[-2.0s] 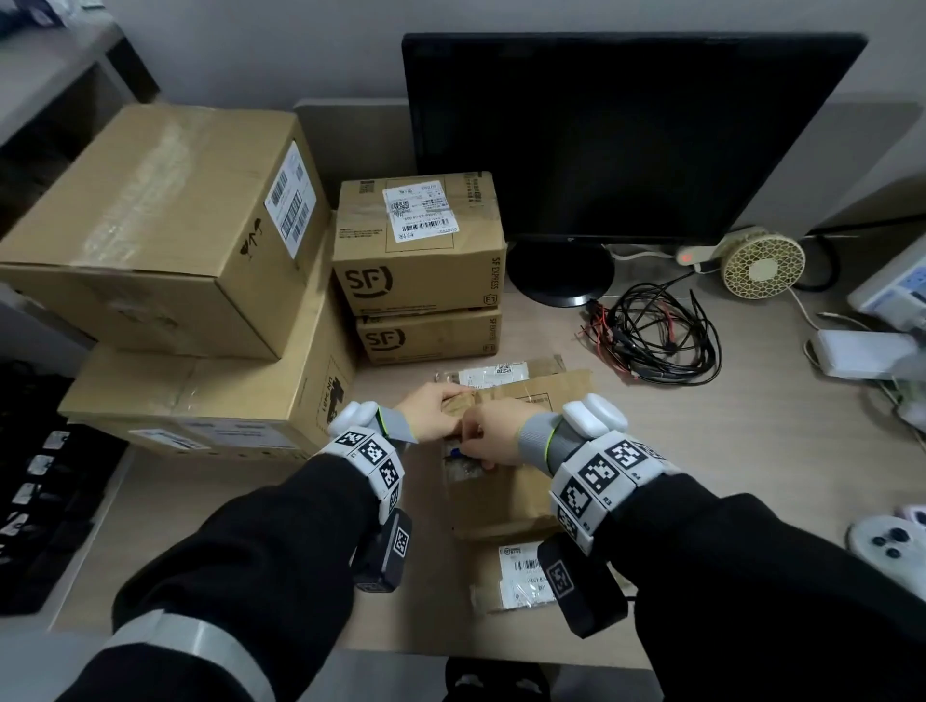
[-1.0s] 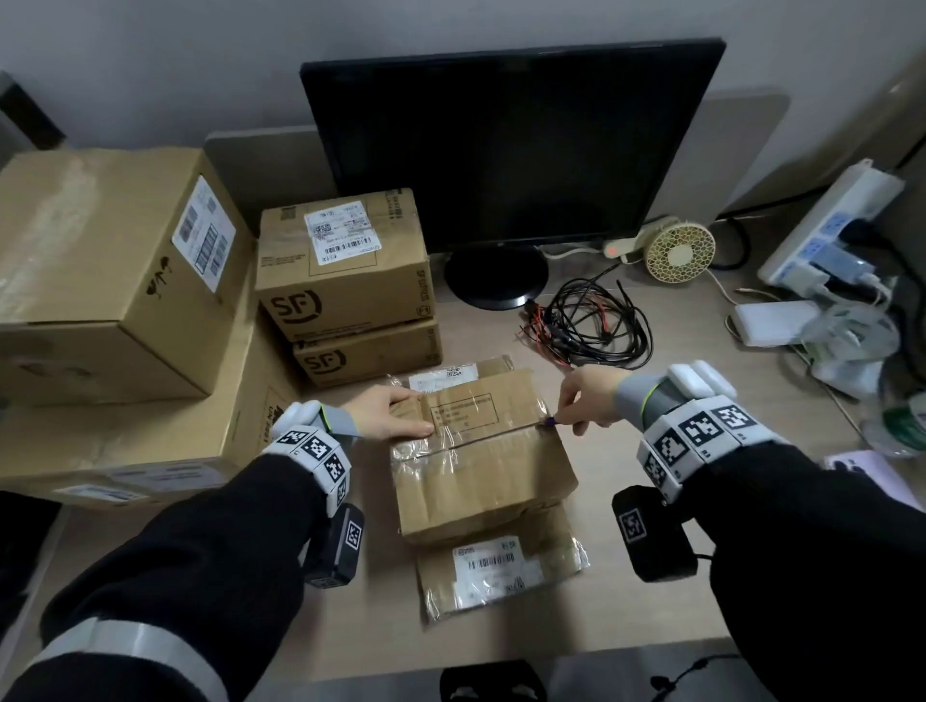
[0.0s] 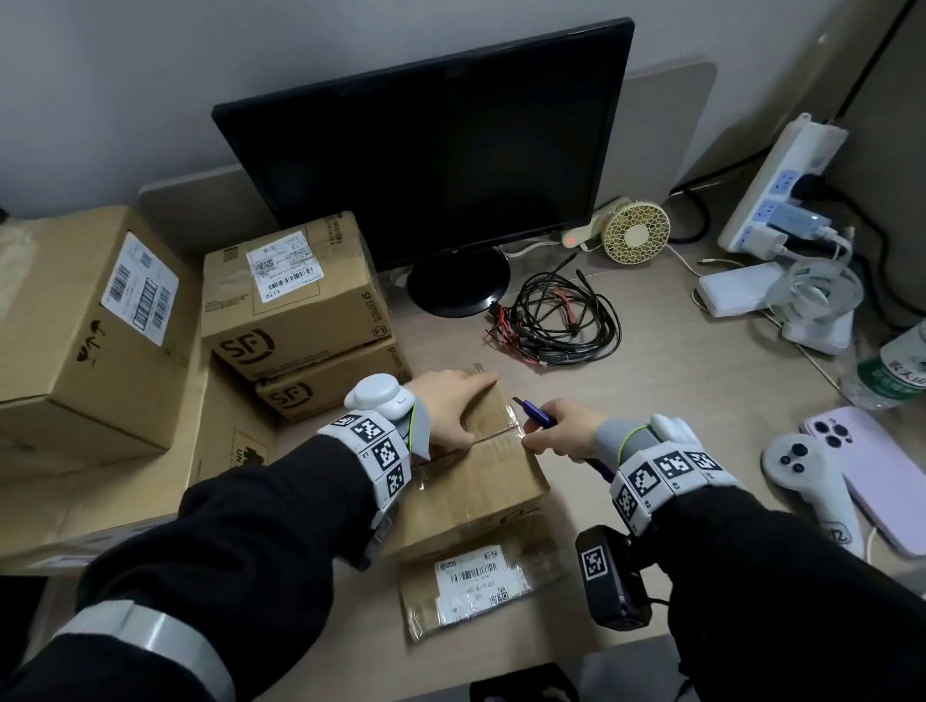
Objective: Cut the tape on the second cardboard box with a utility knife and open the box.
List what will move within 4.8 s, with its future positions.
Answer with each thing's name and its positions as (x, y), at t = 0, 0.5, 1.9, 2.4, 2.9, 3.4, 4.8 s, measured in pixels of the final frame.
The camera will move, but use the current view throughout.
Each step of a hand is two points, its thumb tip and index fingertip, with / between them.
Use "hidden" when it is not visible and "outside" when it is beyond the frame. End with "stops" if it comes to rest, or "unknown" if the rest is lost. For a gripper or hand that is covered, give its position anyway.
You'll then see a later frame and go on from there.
small SF Express cardboard box: (469, 489) (478, 530) (482, 528) (478, 530) (475, 530) (485, 530) (466, 476)
blue utility knife: (553, 426) (551, 441) (519, 428) (528, 439) (550, 453) (580, 463) (543, 372)
left hand: (472, 433)/(493, 368) (480, 487)/(490, 397) (507, 467)/(483, 409) (504, 466)/(483, 408) (504, 465)/(483, 408) (509, 463)/(492, 411) (395, 398)/(391, 373)
right hand: (529, 444)/(529, 442) (516, 446)/(522, 449) (514, 425)/(496, 425) (535, 436)/(510, 442) (555, 452)/(532, 456) (571, 464)/(559, 468) (514, 391)/(546, 373)

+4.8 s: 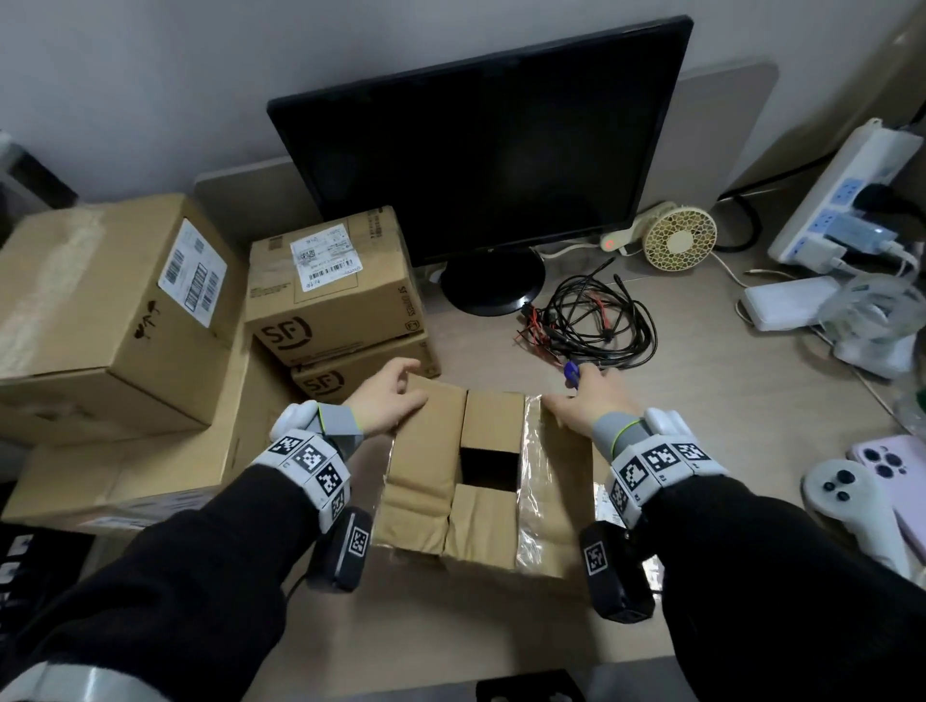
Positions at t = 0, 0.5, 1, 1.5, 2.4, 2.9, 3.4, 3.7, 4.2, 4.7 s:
small SF Express cardboard box: (489, 475) (491, 465) (484, 460) (476, 465) (484, 430) (562, 332) (541, 403) (474, 458) (367, 483) (340, 481)
blue utility knife: (573, 376) (573, 369) (578, 395) (549, 383) hidden hidden (689, 374) (603, 431) (486, 442) (454, 446)
left hand: (423, 393)/(421, 368) (411, 377)/(432, 386) (458, 391)/(451, 375) (430, 439)/(443, 420) (451, 476)/(440, 444) (479, 339)/(475, 323) (479, 328)/(461, 304) (396, 399)/(396, 375) (321, 395)/(298, 404) (335, 424)/(273, 353)
right hand: (542, 393)/(576, 377) (538, 395)/(574, 382) (541, 399)/(558, 415) (481, 415)/(561, 381) (543, 357)/(548, 353) (706, 254)/(709, 252) (624, 319)/(644, 331) (515, 405)/(558, 399) (392, 434)/(453, 402) (397, 505)/(429, 438)

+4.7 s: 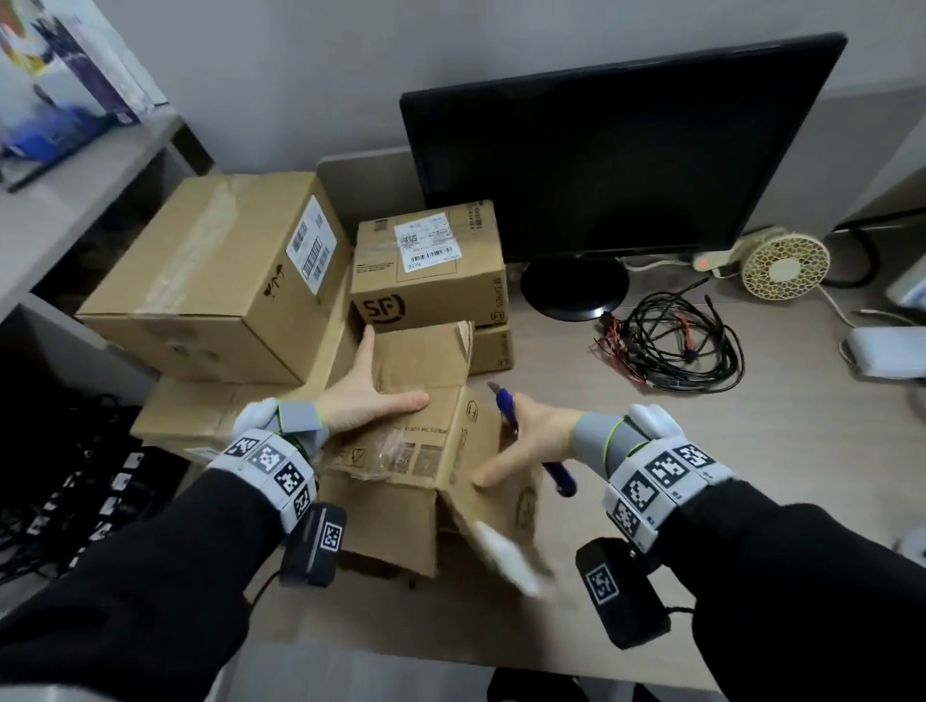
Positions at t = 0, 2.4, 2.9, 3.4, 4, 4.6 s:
small SF Express cardboard box: (420, 452) (555, 456) (544, 463) (549, 459) (591, 433) (599, 462)
blue utility knife: (530, 439) hidden (638, 396) (672, 411) (682, 401) (692, 393)
left hand: (429, 397)/(371, 326) (551, 400)/(543, 324) (510, 369)/(488, 382) (497, 382)/(453, 350) (463, 344)/(469, 330) (630, 381)/(603, 318)

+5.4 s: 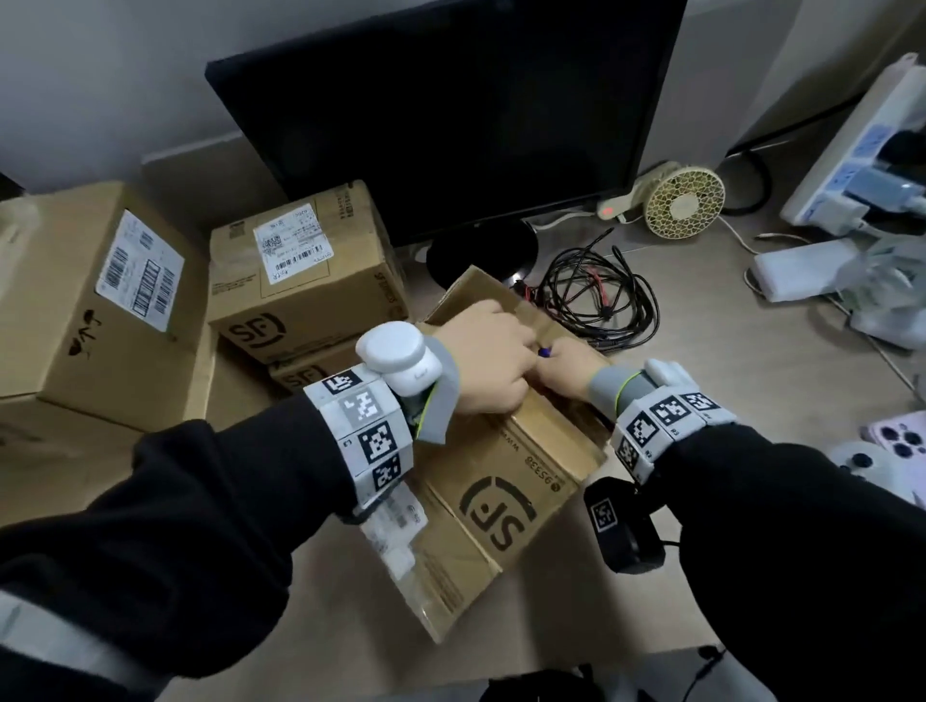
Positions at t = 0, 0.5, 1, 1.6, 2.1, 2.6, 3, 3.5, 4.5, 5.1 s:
small SF Express cardboard box: (485, 463) (455, 476) (521, 440) (534, 459) (544, 426) (495, 429) (579, 446) stops
blue utility knife: (547, 352) (624, 401) (678, 416) (612, 433) (570, 395) (495, 316) (417, 324) (424, 305) (576, 458) (585, 461)
small SF cardboard box with white label: (304, 272) (304, 272) (304, 272) (304, 272) (304, 272) (304, 272) (307, 267) (325, 267) (433, 429) (449, 427)
left hand: (531, 375)/(530, 373) (472, 333)/(424, 352) (502, 438)/(507, 356) (506, 496)/(488, 422) (509, 459)/(498, 402) (416, 344)/(410, 324) (268, 306)/(234, 292) (251, 290)/(242, 273) (383, 439)/(339, 398) (505, 372)/(493, 333)
right hand: (524, 362)/(545, 382) (583, 335)/(609, 362) (649, 347)/(649, 369) (552, 441)/(575, 420) (563, 417)/(577, 403) (482, 333)/(498, 340) (368, 288)/(395, 303) (380, 263)/(411, 274) (494, 414)/(516, 434) (531, 395)/(526, 411)

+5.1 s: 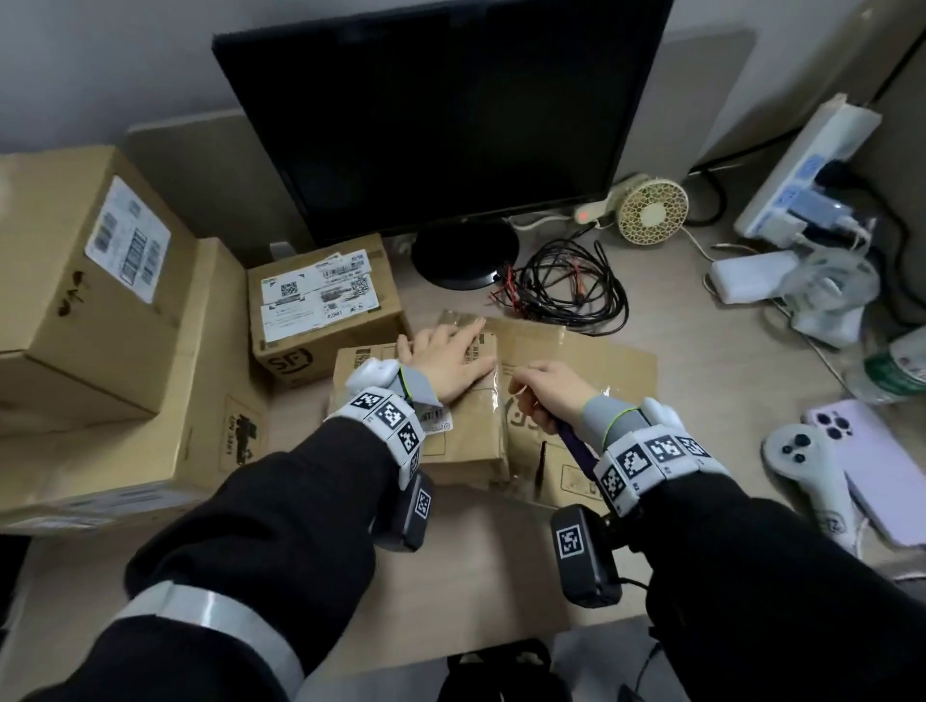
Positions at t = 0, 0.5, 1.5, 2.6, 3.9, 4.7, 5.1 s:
blue utility knife: (567, 437) (556, 419) hidden (569, 448) (539, 394) (561, 362) (551, 366)
small SF cardboard box with white label: (434, 411) (437, 409) (446, 409) (437, 410) (431, 442) (464, 429) (463, 424)
left hand: (494, 355)/(481, 319) (493, 345)/(474, 334) (491, 342)/(469, 331) (493, 343)/(463, 332) (378, 401)/(332, 418) (461, 369)/(453, 311) (504, 359)/(472, 322)
right hand: (518, 377)/(513, 391) (511, 372)/(508, 368) (515, 369)/(518, 375) (535, 427)/(539, 430) (487, 369)/(486, 371) (516, 343)/(519, 348) (506, 342)/(512, 349)

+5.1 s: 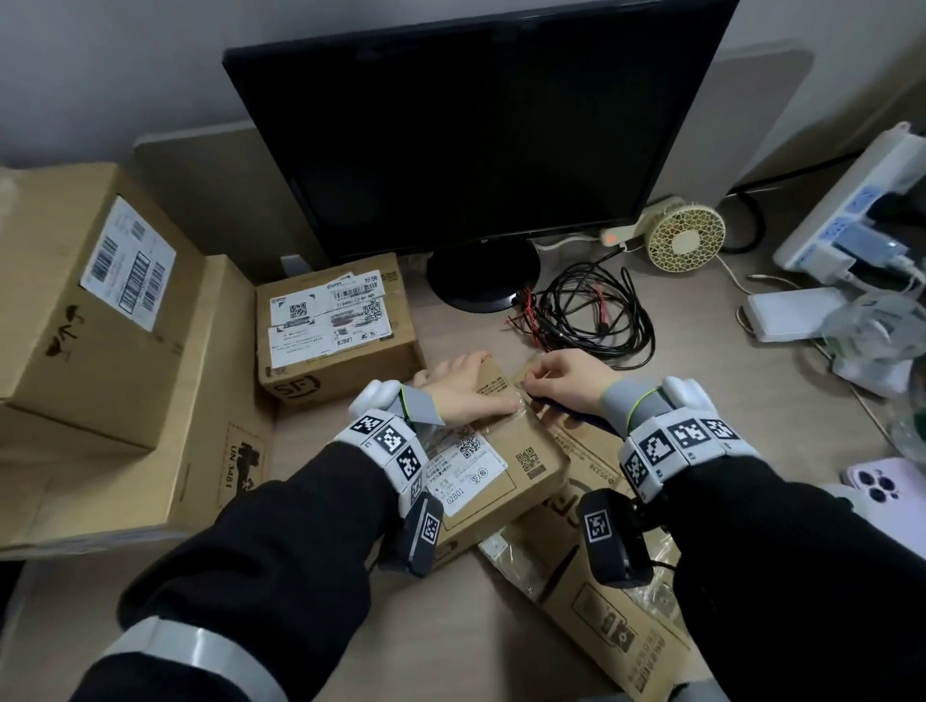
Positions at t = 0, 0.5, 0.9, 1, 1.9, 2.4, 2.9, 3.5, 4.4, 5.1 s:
blue utility knife: (573, 411) (569, 411) (581, 420) (584, 422) (598, 452) (589, 440) (597, 449) (602, 448) (615, 455) (567, 419)
small SF cardboard box with white label: (475, 460) (474, 464) (479, 467) (478, 468) (481, 469) (471, 473) (469, 468) (474, 464) (476, 463) (452, 470)
left hand: (523, 403)/(489, 353) (526, 425)/(488, 350) (530, 438)/(500, 352) (530, 441)/(501, 353) (532, 453)/(514, 361) (542, 502)/(536, 373) (537, 498)/(527, 394) (544, 494)/(517, 395) (548, 467)/(512, 380) (466, 445)/(422, 381)
right hand: (525, 381)/(531, 389) (522, 385)/(519, 385) (533, 399)/(533, 401) (534, 403)/(535, 405) (548, 436)/(546, 437) (542, 421)/(539, 419) (549, 423)/(546, 423) (552, 421)/(553, 422) (570, 415)/(576, 423) (568, 418)/(573, 415)

